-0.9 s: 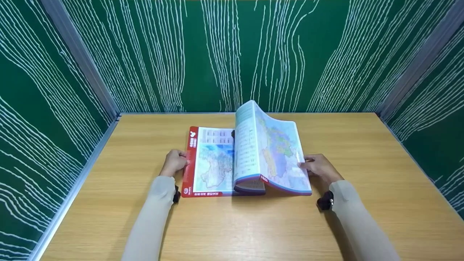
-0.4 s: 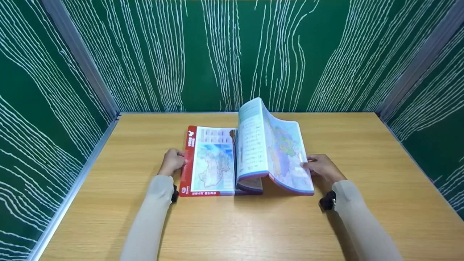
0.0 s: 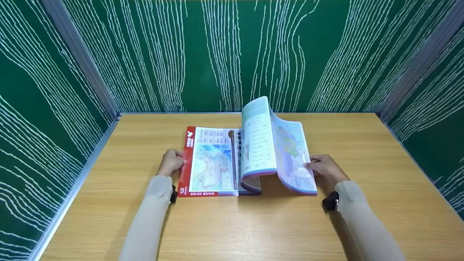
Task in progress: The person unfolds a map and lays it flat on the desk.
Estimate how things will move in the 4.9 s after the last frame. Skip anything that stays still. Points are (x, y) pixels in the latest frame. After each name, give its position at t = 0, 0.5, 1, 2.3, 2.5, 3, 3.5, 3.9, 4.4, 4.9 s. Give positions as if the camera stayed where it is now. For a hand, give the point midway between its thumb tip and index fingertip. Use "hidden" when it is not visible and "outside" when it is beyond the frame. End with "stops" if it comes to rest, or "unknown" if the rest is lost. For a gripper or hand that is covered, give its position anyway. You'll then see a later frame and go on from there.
folding map with red border: (252, 152) (255, 152) (257, 152) (262, 151) (263, 151) (264, 152) (263, 152) (262, 152) stops
left hand: (193, 158) (191, 158) (189, 157) (182, 157) (182, 157) (181, 157) (178, 157) (176, 157) (173, 157) (170, 157)
right hand: (312, 161) (317, 161) (319, 161) (325, 161) (327, 161) (330, 160) (331, 161) (334, 160) (339, 161) (345, 161)

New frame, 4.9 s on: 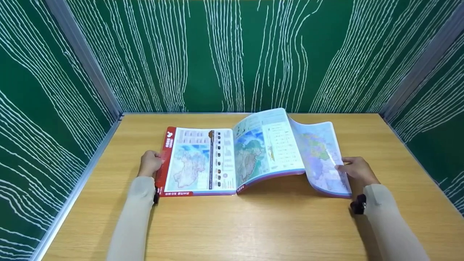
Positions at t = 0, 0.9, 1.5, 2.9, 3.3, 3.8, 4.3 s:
left hand: (172, 157) (168, 158) (165, 158) (161, 156) stops
right hand: (347, 162) (353, 163) (355, 163) (362, 164) stops

